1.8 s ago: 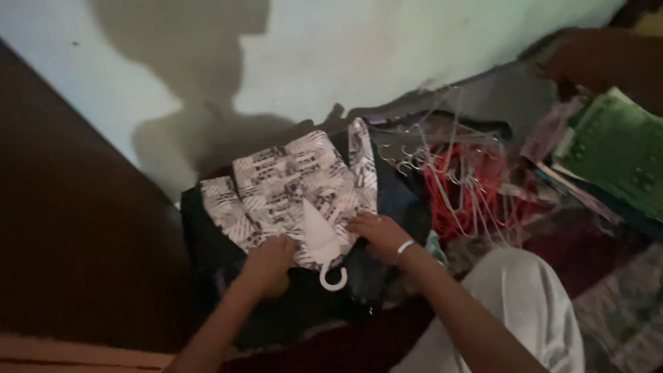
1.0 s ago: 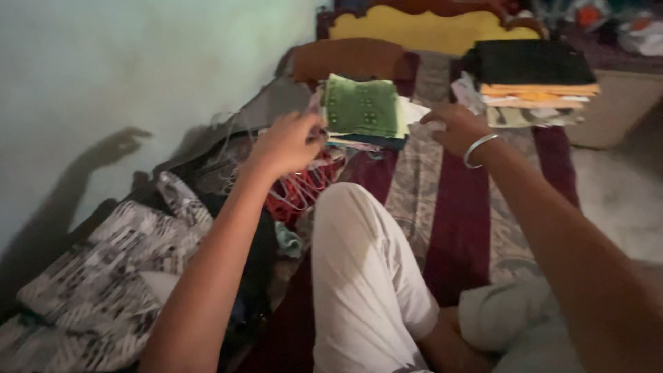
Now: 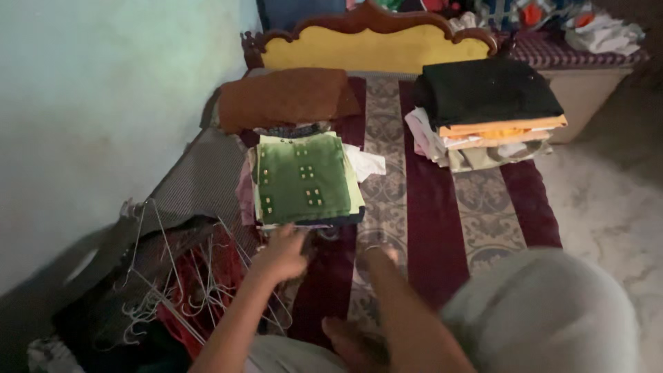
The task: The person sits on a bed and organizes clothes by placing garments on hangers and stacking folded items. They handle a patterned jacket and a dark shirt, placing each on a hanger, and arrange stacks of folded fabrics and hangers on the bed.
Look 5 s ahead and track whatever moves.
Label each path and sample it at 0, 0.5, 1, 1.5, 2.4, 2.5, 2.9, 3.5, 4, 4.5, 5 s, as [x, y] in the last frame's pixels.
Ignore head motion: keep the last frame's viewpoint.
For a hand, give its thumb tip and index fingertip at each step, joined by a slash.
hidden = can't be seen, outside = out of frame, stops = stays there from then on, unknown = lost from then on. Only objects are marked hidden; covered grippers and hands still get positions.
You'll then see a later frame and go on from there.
grey plastic suit hanger: [145, 233] [145, 233] [145, 233] [145, 233] [145, 233] [145, 233] [145, 233] [145, 233] [181, 218] [216, 177] [218, 172]
left hand: [305, 258]/[306, 232] [357, 249]/[359, 230] [452, 210]/[434, 192] [447, 202]/[431, 186] [226, 238]/[218, 223] [199, 257]/[183, 252] [182, 299]/[173, 294] [196, 234]/[175, 201] [198, 237]/[204, 222] [205, 268]/[221, 243] [158, 239]/[156, 239]
right hand: [370, 266]/[370, 254] [414, 257]/[410, 240] [471, 220]/[478, 199] [467, 211]/[475, 194] [244, 224]/[239, 212] [208, 253]/[201, 246] [218, 274]/[207, 264] [228, 261]/[226, 251] [235, 232]/[228, 234] [228, 229]/[241, 210] [233, 229]/[242, 209]

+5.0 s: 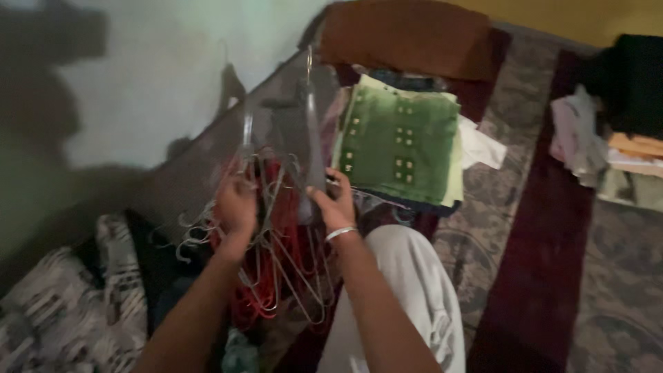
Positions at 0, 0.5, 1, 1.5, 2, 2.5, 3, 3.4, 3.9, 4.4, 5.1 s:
grey plastic suit hanger: [313, 124] [406, 44] [648, 124] outside [622, 218] [606, 198] [573, 183] [570, 178] [564, 176] stops
black buttoned garment: [630, 83] [630, 83] [630, 83] [630, 83] [630, 83] [630, 83] [630, 83] outside outside outside outside
bunch of silver and red wire hangers: [264, 228] [264, 233] [285, 209] stops
left hand: [244, 177]/[242, 178] [266, 195]/[257, 182] [511, 144]/[504, 93] [531, 219]/[533, 180] [551, 208]/[544, 168] [539, 219]/[526, 191] [530, 197]/[524, 184] [538, 196]/[531, 183] [541, 195]/[528, 183] [545, 195]/[531, 183] [558, 179]/[553, 179]
right hand: [313, 190]/[327, 171] [383, 161]/[398, 134] outside outside outside outside outside outside outside outside outside

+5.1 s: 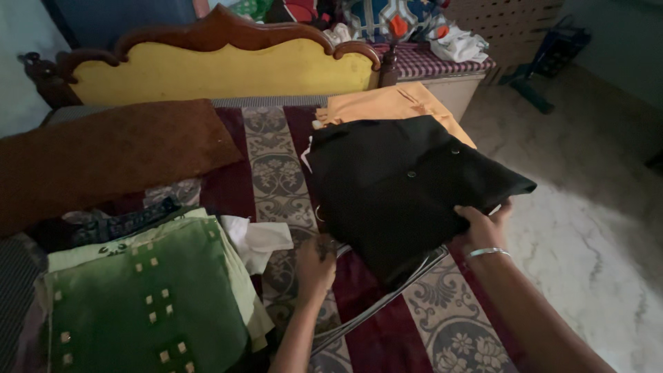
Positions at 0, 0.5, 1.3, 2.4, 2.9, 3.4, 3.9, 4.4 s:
grey plastic suit hanger: [329, 247] [328, 242] [324, 246] [318, 265] [308, 289] [283, 265] [239, 307] [252, 339]
black buttoned garment: [409, 192] [433, 252] [438, 267] [441, 315] [444, 316] [443, 322] [466, 341] [466, 341]
left hand: [329, 249]/[326, 247] [340, 259]/[315, 236] [355, 272]/[332, 256] [301, 314]/[274, 295] [308, 338]/[289, 323] [279, 349]/[245, 329] outside outside
right hand: [457, 209]/[499, 186] [493, 288]/[521, 277] [473, 302]/[503, 300] [471, 344]/[515, 345] [482, 349]/[518, 351] [497, 353]/[555, 355] outside/[413, 368] outside/[415, 365]

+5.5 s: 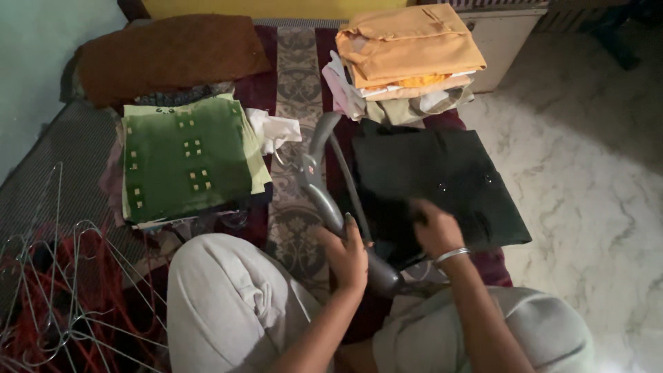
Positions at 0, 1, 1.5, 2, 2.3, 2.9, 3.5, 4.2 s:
grey plastic suit hanger: [314, 176] [313, 152] [311, 151] [309, 151] [310, 148] [310, 147] [310, 147] [319, 154]
black buttoned garment: [435, 190] [435, 190] [425, 184] [419, 185] [427, 184] [423, 181] [429, 181] [433, 180]
left hand: [351, 217]/[336, 219] [346, 196]/[323, 194] [342, 196]/[329, 198] [343, 196]/[334, 202] [343, 196]/[333, 201] [344, 195]/[333, 197] [346, 195]/[334, 198] [352, 201]/[341, 205]
right hand: [418, 221]/[415, 200] [367, 193]/[360, 170] [382, 190]/[384, 159] [367, 220]/[359, 187] [376, 205]/[365, 188] [371, 194]/[382, 185] [383, 208]/[380, 188] [386, 169]/[388, 167]

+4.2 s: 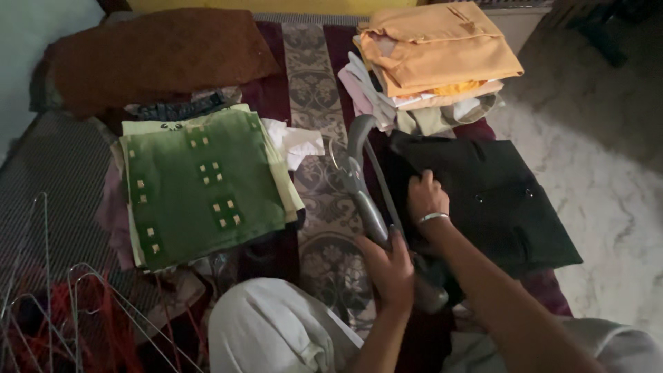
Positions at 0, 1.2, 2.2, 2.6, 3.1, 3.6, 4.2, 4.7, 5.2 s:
grey plastic suit hanger: [354, 176] [356, 178] [563, 181] [521, 175] [499, 176] [513, 167] [543, 152] [577, 151] [541, 171]
black buttoned garment: [477, 205] [467, 197] [489, 211] [477, 219] [500, 223] [498, 221] [470, 200] [483, 203] [489, 207]
left hand: [395, 231]/[379, 235] [399, 233]/[365, 225] [540, 242]/[513, 223] [510, 230]/[483, 216] [454, 256]/[463, 210] [414, 225]/[418, 213] [410, 177]/[389, 203] [428, 174]/[431, 188] [445, 138]/[437, 134]
right hand: [415, 189]/[417, 186] [513, 139]/[520, 130] [453, 169]/[452, 164] [468, 182]/[447, 176] [486, 205]/[483, 194] [507, 182]/[497, 182] [535, 170]/[524, 176] [569, 172]/[549, 172] [536, 180]/[516, 184]

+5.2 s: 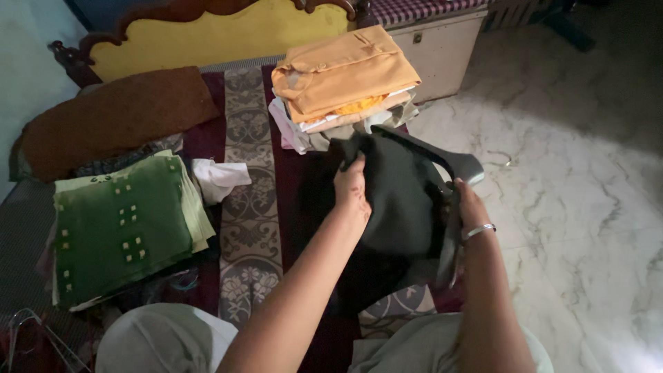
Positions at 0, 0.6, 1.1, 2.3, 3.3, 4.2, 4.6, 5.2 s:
grey plastic suit hanger: [463, 169] [474, 176] [480, 197] outside [359, 16] outside [291, 6] outside
black buttoned garment: [378, 212] [381, 214] [402, 194] [371, 190] [347, 245] [334, 251] [326, 220] [336, 227]
left hand: [362, 152]/[359, 149] [338, 135]/[344, 134] [384, 58]/[378, 85] [266, 158]/[262, 134] [265, 175]/[273, 162] [249, 75]/[223, 72] [239, 86]/[202, 81] [237, 85]/[201, 85]
right hand: [459, 179]/[445, 185] [474, 188]/[461, 193] [471, 193]/[454, 193] [403, 47]/outside [383, 86]/[404, 39] [459, 63]/outside [428, 159]/[425, 158] [459, 150]/[453, 138]

